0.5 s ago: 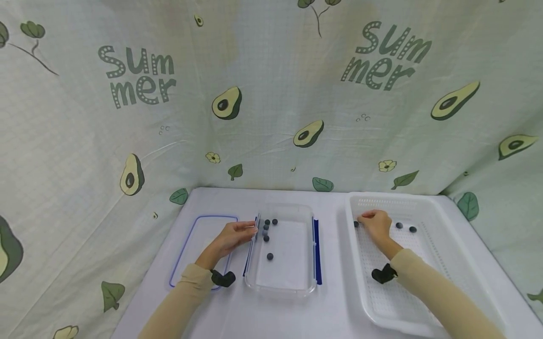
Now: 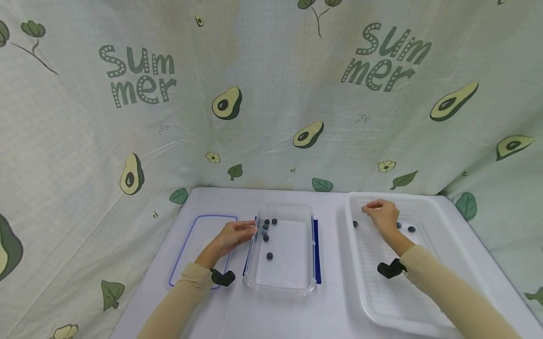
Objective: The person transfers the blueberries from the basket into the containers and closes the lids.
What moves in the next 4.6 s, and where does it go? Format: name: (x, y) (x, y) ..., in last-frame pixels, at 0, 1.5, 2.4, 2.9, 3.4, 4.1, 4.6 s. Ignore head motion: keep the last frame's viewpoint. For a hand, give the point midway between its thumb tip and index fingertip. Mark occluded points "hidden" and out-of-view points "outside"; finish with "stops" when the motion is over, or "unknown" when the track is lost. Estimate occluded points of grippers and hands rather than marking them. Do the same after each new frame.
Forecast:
blueberry: (364, 209) (311, 195) (292, 209) (289, 217) (286, 221) stops
right hand: (371, 209) (314, 196) (294, 209) (291, 215) (298, 206) (331, 193) (354, 202)

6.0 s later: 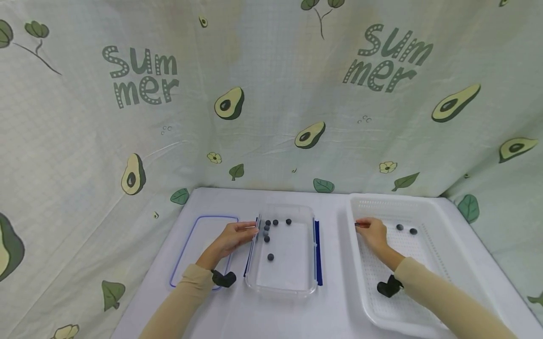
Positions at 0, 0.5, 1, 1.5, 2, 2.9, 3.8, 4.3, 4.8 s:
blueberry: (356, 224) (358, 221) (358, 209) (351, 200) (332, 195) (298, 204) (290, 216) (295, 224) (295, 224)
right hand: (360, 228) (364, 223) (364, 211) (357, 201) (338, 197) (301, 207) (294, 220) (295, 220) (314, 203)

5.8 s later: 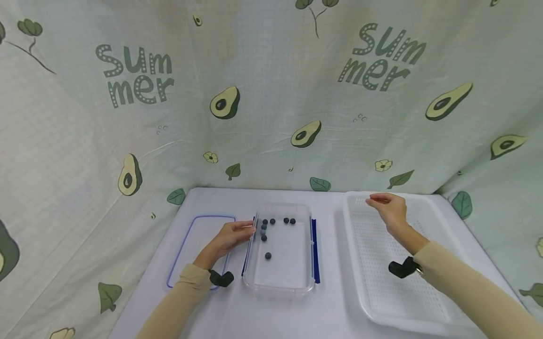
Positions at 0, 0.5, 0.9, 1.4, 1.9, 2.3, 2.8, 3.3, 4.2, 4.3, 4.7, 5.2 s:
blueberry: (394, 223) (394, 223) (394, 223) (394, 223) (394, 224) (392, 223) (391, 222) (385, 216) (370, 212) (368, 212) (355, 208) (335, 204)
right hand: (375, 200) (393, 210) (401, 217) (403, 219) (404, 222) (402, 224) (400, 223) (393, 217) (377, 213) (374, 213) (361, 209) (340, 206)

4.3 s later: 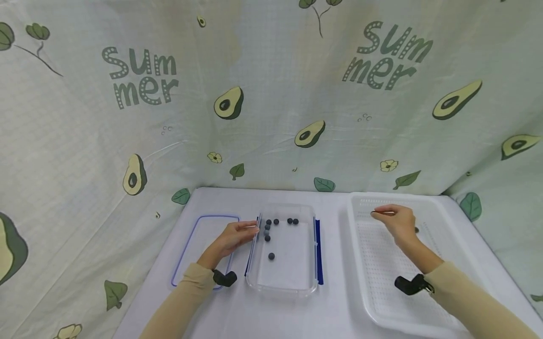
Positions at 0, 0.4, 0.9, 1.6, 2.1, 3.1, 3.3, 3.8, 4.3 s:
blueberry: (372, 213) (359, 209) (338, 205) (309, 211) (298, 222) (290, 262) stops
right hand: (380, 214) (366, 211) (344, 207) (313, 213) (300, 225) (303, 222) (314, 213) (350, 205) (389, 206)

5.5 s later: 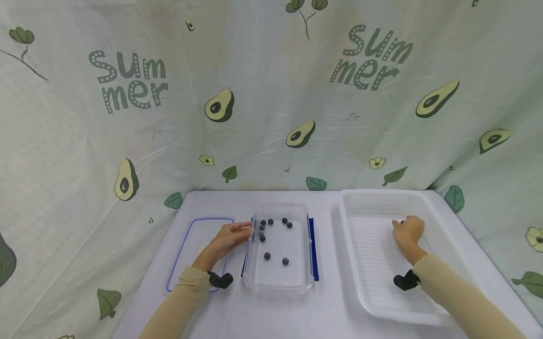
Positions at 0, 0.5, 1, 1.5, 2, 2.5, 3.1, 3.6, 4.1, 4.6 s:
blueberry: (403, 222) (403, 222) (403, 222) (399, 216) (396, 217) (395, 217) (392, 216) (388, 212) (385, 206) (368, 200)
right hand: (408, 224) (408, 224) (409, 223) (410, 221) (407, 220) (406, 221) (402, 220) (397, 215) (391, 209) (372, 204)

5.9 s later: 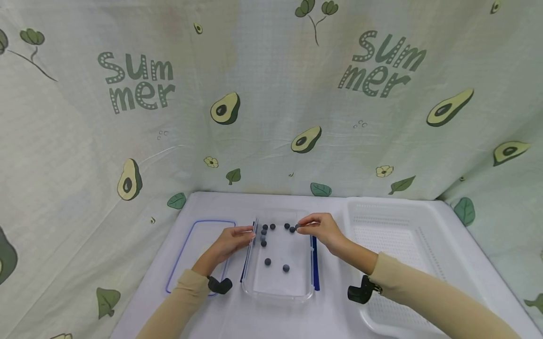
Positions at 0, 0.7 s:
blueberry: (297, 227) (285, 238)
right hand: (300, 229) (287, 243)

